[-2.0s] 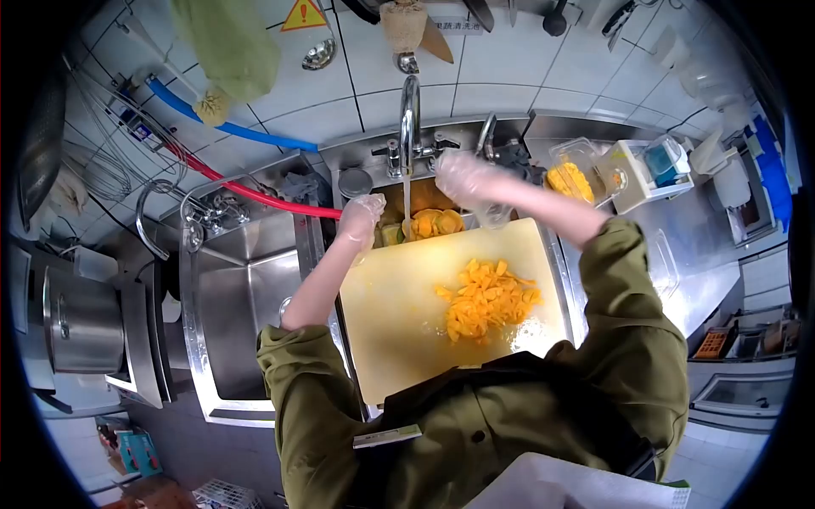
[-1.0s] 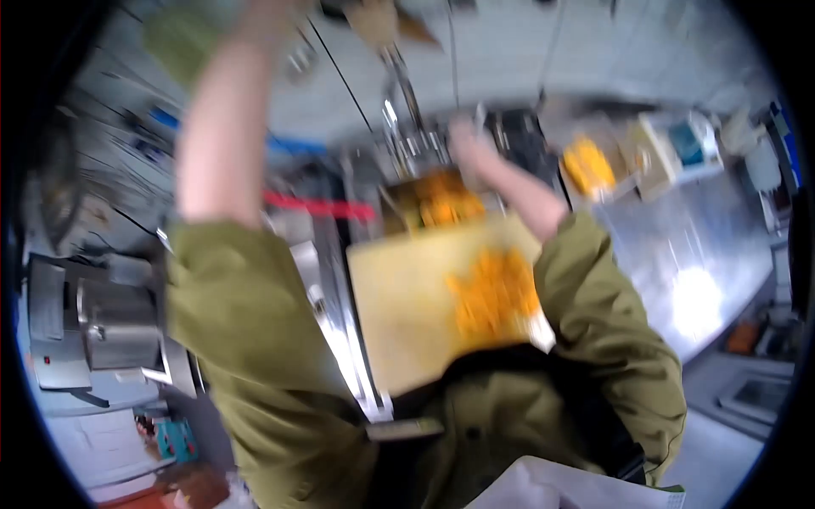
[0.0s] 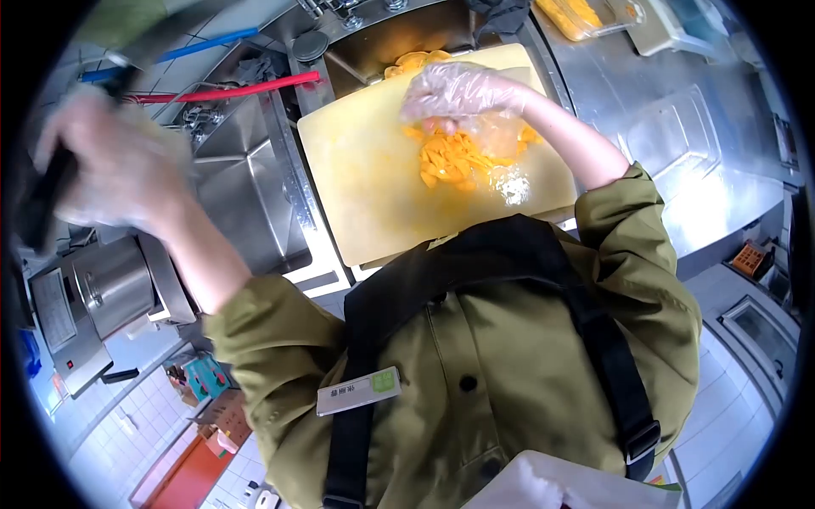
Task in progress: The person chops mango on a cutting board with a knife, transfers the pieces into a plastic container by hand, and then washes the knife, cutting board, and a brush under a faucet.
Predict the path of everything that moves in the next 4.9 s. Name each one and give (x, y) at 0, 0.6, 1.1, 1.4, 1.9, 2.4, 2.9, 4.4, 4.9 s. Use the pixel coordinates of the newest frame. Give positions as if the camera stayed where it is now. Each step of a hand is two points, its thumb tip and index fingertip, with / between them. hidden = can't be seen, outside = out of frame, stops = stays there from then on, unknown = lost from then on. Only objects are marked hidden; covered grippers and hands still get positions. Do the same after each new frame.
long black-handled knife: (125, 74) (544, 155) (562, 160) (543, 150) (522, 136) (508, 134) (497, 133) (469, 149) (456, 152)
pile of chopped mango: (466, 155) (466, 155) (465, 150) (468, 143) (473, 145) stops
left hand: (116, 91)/(101, 94) (482, 191)/(496, 181) (521, 137)/(518, 123) (499, 92)/(492, 83) (457, 105)/(458, 94) (439, 125)/(446, 114) (420, 122)/(428, 117) (388, 129)/(398, 115) (363, 142)/(381, 125)
right hand: (404, 107)/(413, 116) (531, 154)/(537, 170) (575, 200)/(578, 194) (554, 183)/(559, 181) (532, 174)/(535, 175) (514, 177)/(523, 178) (495, 181)/(502, 182) (471, 191)/(480, 193) (453, 194)/(466, 196)

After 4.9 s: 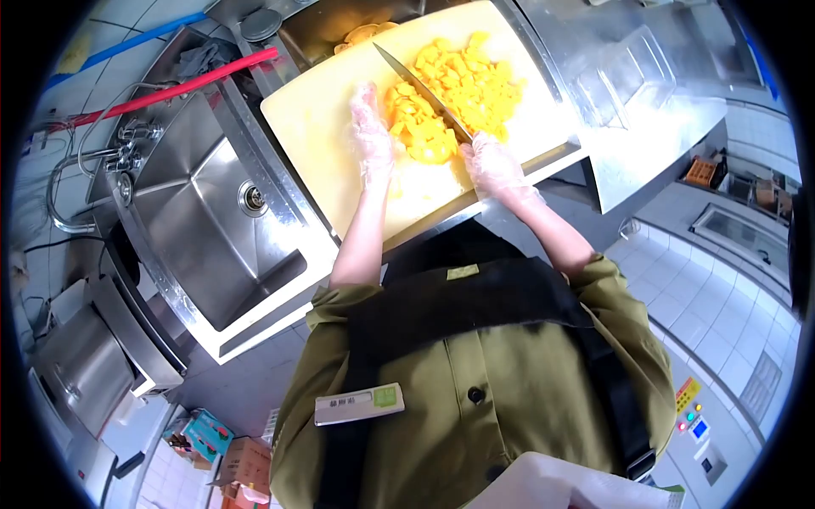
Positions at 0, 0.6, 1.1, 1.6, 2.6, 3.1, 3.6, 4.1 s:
long black-handled knife: (441, 111) (442, 106) (436, 116) (419, 125) (387, 141) (519, 79) (473, 71) (486, 44)
pile of chopped mango: (453, 98) (453, 98) (453, 98) (453, 98) (453, 98) (449, 100) (433, 119) (435, 124)
left hand: (358, 102)/(369, 87) (418, 152)/(384, 114) (372, 126)/(351, 105) (353, 119)/(341, 101) (332, 126)/(332, 111) (392, 85)/(377, 72) (400, 49)/(395, 48) (485, 83)/(468, 69)
right hand: (465, 146)/(475, 147) (464, 146)/(471, 146) (463, 152)/(467, 156) (439, 165)/(451, 165) (414, 182)/(421, 182) (523, 106)/(526, 111) (517, 94)/(518, 95) (520, 57)/(524, 59)

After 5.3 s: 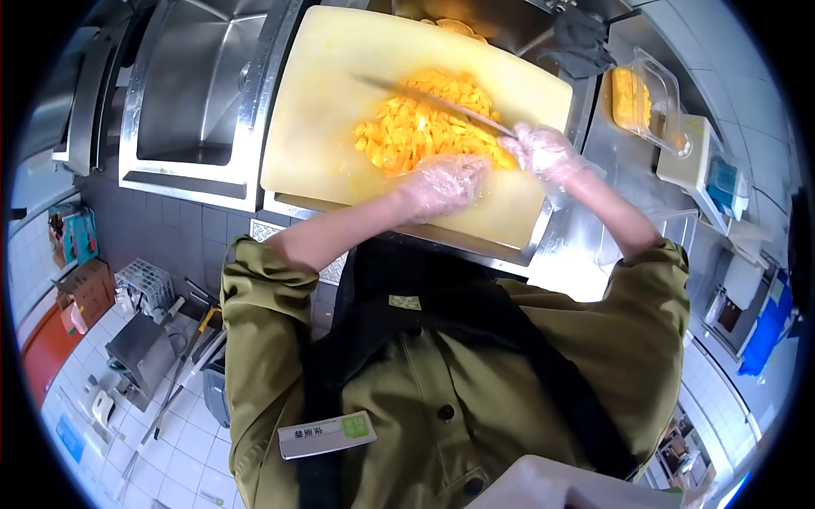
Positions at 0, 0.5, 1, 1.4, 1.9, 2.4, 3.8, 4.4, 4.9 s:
long black-handled knife: (461, 112) (447, 123) (462, 130) (465, 126) (485, 116) (524, 153) (497, 133) (471, 119) (461, 112)
pile of chopped mango: (427, 123) (427, 123) (427, 123) (427, 123) (427, 123) (446, 148) (439, 128) stops
left hand: (461, 194)/(481, 174) (456, 193)/(471, 174) (449, 223)/(472, 204) (454, 199)/(473, 181) (447, 183)/(467, 170) (498, 113)/(503, 98) (462, 74)/(470, 72) (449, 85)/(458, 85) (435, 75)/(442, 71)
right hand: (505, 140)/(520, 135) (492, 145)/(509, 141) (501, 151)/(519, 148) (507, 150)/(524, 147) (526, 166)/(536, 165) (506, 202)/(512, 208) (468, 177)/(477, 185) (454, 163)/(464, 175) (448, 153)/(457, 167)

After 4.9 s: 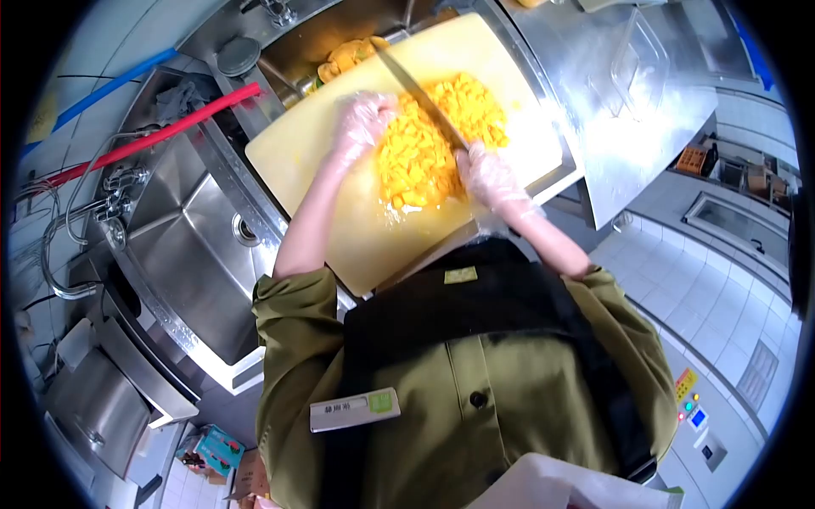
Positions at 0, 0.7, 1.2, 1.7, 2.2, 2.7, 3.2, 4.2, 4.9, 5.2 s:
long black-handled knife: (437, 115) (455, 134) (440, 156) (441, 135) (444, 118) (443, 154) (448, 177) (441, 143) (438, 146) (439, 136)
left hand: (394, 109)/(394, 100) (343, 131)/(338, 122) (324, 216)/(307, 209) (423, 200)/(400, 208) (426, 206)/(414, 182) (421, 232)/(413, 209) (420, 250)/(415, 215) (409, 248)/(413, 226) (423, 213)/(417, 205) (416, 205)/(408, 200)
right hand: (459, 152)/(473, 154) (484, 167)/(495, 167) (488, 154)/(497, 152) (488, 136)/(498, 128) (492, 122)/(496, 109) (495, 151)/(499, 137) (493, 168)/(498, 153) (495, 141)/(503, 127) (490, 142)/(500, 128) (488, 134)/(495, 119)

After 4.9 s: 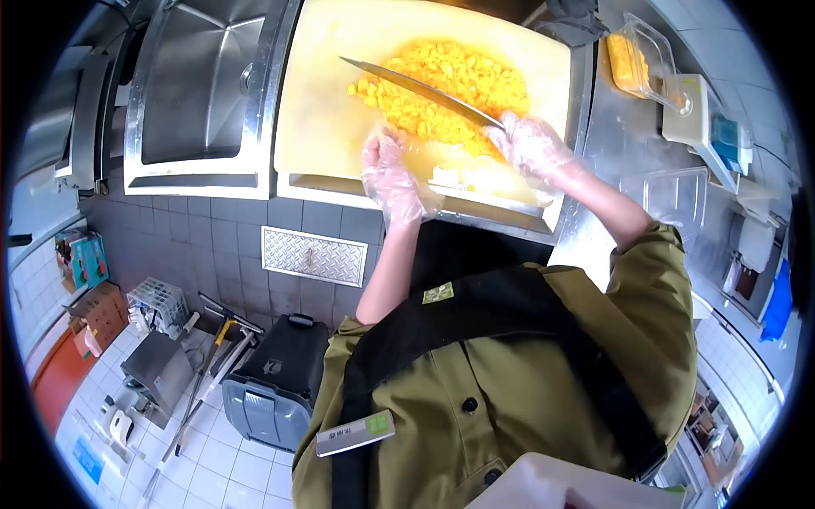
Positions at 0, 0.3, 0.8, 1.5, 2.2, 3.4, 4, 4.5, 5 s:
long black-handled knife: (448, 102) (456, 98) (452, 105) (471, 77) (469, 74) (417, 87) (397, 85) (373, 81) (378, 82)
left hand: (386, 138)/(387, 131) (386, 128)/(384, 122) (317, 108)/(319, 104) (383, 92)/(385, 80) (391, 91)/(386, 83) (341, 29)/(379, 33) unknown
right hand: (494, 132)/(512, 132) (498, 128)/(514, 126) (493, 140)/(511, 140) (511, 99)/(525, 99) (510, 98)/(523, 99) (399, 135)/(412, 142) (374, 131)/(388, 139) (360, 129)/(373, 132) (373, 132)/(384, 137)

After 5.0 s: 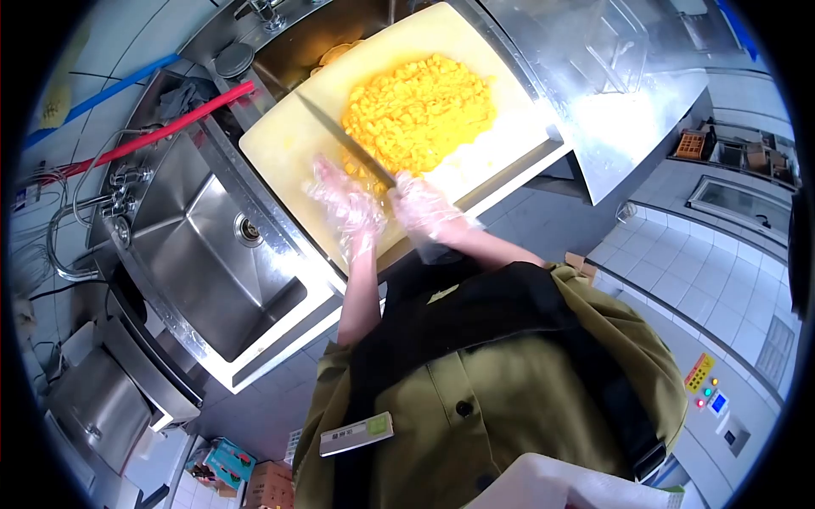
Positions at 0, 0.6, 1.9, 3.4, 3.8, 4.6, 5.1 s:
long black-handled knife: (363, 155) (448, 101) (459, 96) (436, 116) (463, 43) (436, 98) (434, 112)
pile of chopped mango: (416, 117) (429, 111) (431, 110) (431, 110) (436, 107) (422, 118) (422, 118)
left hand: (319, 179)/(325, 158) (375, 70)/(367, 80) (346, 68)/(366, 71) (342, 96)/(351, 89) (370, 81)/(381, 80) (291, 169)/(310, 150) (283, 188)/(306, 163)
right hand: (397, 192)/(405, 187) (471, 140)/(475, 140) (488, 126)/(495, 128) (469, 148)/(481, 148) (489, 63)/(503, 69) (480, 94)/(490, 87) (482, 107)/(489, 99)

